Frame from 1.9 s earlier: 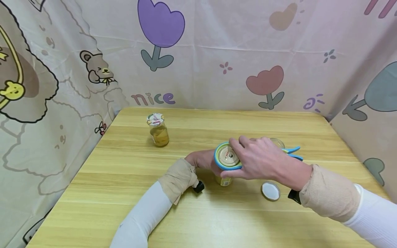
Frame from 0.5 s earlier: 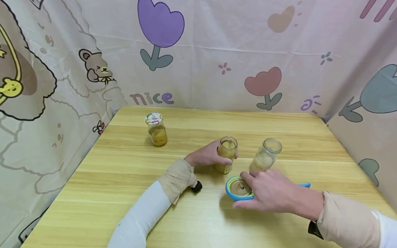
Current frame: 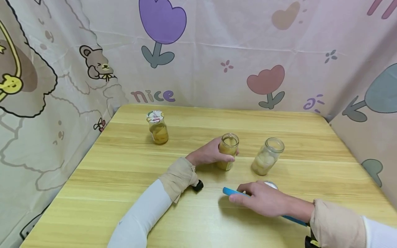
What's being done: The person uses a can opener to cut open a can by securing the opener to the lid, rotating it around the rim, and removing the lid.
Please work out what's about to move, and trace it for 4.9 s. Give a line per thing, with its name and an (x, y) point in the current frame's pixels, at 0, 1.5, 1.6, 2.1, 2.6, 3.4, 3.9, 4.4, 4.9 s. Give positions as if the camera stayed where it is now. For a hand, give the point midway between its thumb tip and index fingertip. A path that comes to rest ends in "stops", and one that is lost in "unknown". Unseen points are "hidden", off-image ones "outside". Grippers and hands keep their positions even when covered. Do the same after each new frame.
gold lid with white inside: hidden (234, 185) (234, 186) (231, 187) (232, 185) (224, 179) stops
right hand: (232, 201) (232, 189) (231, 189) (229, 190) (229, 189) (230, 191) (229, 192) (229, 193) (229, 196)

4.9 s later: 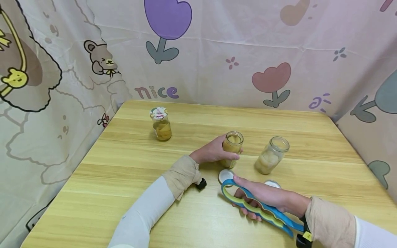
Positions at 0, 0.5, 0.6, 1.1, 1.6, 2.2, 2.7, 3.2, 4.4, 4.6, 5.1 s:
white fruit-patterned lid: (158, 113) (158, 113) (158, 113) (158, 113) (158, 113) (158, 113) (158, 113) (158, 114) (161, 116) (162, 117) (168, 121)
short glass jar of orange fruit: (162, 127) (162, 127) (162, 127) (162, 127) (162, 127) (162, 127) (162, 127) (163, 128) (164, 129) (166, 130) (171, 135)
left hand: (238, 150) (238, 151) (238, 151) (238, 149) (220, 124) (170, 94) (154, 100) (158, 112) (163, 119) (165, 120) (171, 125)
right hand: (232, 194) (233, 199) (233, 199) (232, 204) (235, 204) (237, 206) (237, 206) (235, 204) (232, 202) stops

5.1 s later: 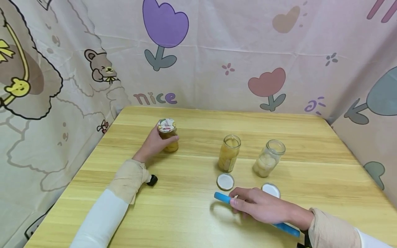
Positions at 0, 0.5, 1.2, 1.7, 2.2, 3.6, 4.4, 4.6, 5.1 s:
blue and yellow jar opener: (252, 211) (252, 213) (246, 214) (245, 205) (240, 206) (231, 188) (216, 167) (216, 165) (215, 163)
white fruit-patterned lid: (166, 125) (172, 130) (180, 137) (184, 140) (186, 144) (188, 149) (193, 157) (194, 155) (194, 153)
short glass jar of orange fruit: (169, 139) (175, 144) (181, 151) (185, 155) (187, 158) (189, 162) (193, 170) stops
left hand: (169, 130) (177, 137) (185, 147) (190, 153) (191, 157) (195, 162) (200, 166) stops
right hand: (228, 205) (229, 211) (225, 210) (229, 208) (227, 210) (222, 197) (208, 170) (207, 167) (207, 164)

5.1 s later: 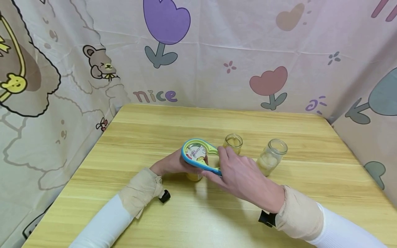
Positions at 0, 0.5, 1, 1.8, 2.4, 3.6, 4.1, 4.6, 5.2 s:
white fruit-patterned lid: (196, 152) (195, 152) (195, 153) (195, 153) (195, 155) (192, 163) (193, 163) (192, 163) (197, 164)
short glass jar of orange fruit: (195, 169) (194, 169) (194, 169) (195, 170) (195, 172) (192, 179) (193, 179) (193, 179) (195, 172)
left hand: (201, 163) (201, 164) (201, 164) (200, 163) (199, 169) (196, 178) (197, 177) (197, 175) (200, 166)

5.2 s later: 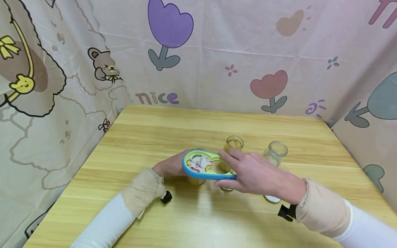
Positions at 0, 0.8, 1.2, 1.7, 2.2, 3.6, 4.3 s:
blue and yellow jar opener: (223, 166) (225, 182) (223, 199) (220, 204) (217, 205) stops
white fruit-patterned lid: (198, 164) (201, 172) (202, 184) (197, 190) stops
short glass jar of orange fruit: (197, 172) (198, 160) (198, 159) stops
left hand: (201, 167) (204, 166) (204, 164) (203, 164) (204, 157) stops
right hand: (213, 170) (219, 192) (214, 200) (209, 205) (205, 205) (204, 215) (207, 218)

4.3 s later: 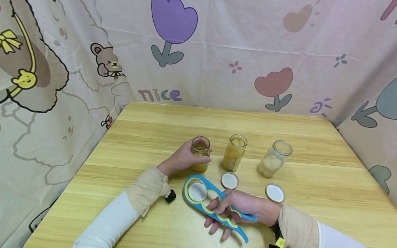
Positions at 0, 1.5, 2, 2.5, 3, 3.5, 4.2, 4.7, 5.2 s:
blue and yellow jar opener: (217, 205) (307, 143) (316, 130) (314, 133) (301, 141) (299, 145) (297, 148) stops
right hand: (209, 217) (304, 137) (315, 121) (313, 126) (298, 138) (297, 145) (296, 150) (295, 152) (295, 154)

